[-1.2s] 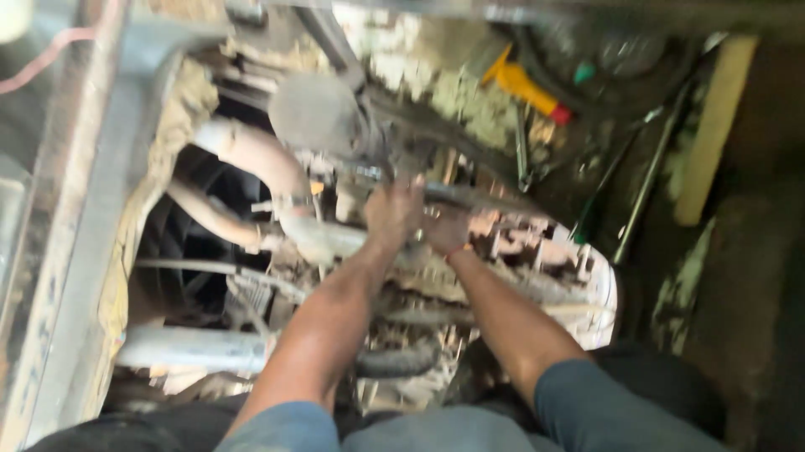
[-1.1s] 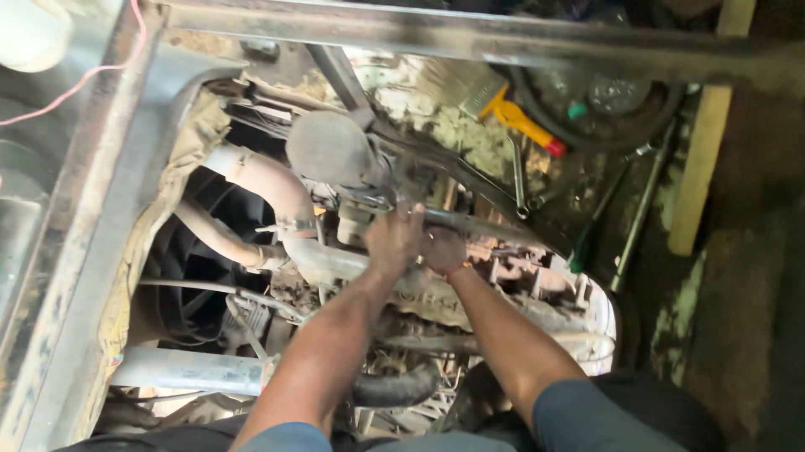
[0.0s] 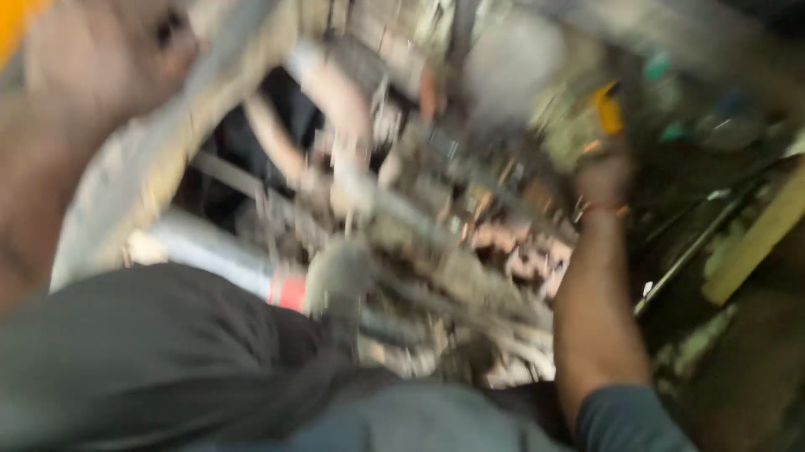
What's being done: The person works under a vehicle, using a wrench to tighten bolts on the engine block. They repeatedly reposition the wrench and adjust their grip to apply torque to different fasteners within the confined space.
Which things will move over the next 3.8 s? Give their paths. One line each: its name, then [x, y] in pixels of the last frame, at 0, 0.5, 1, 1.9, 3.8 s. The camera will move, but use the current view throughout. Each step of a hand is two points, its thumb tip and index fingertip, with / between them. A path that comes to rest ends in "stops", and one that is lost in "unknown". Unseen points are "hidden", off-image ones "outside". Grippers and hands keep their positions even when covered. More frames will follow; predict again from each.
right hand: [590, 151]/[593, 154] [653, 92]/[663, 70] [761, 206]/[748, 164] [750, 284]/[729, 213] [630, 259]/[619, 206]

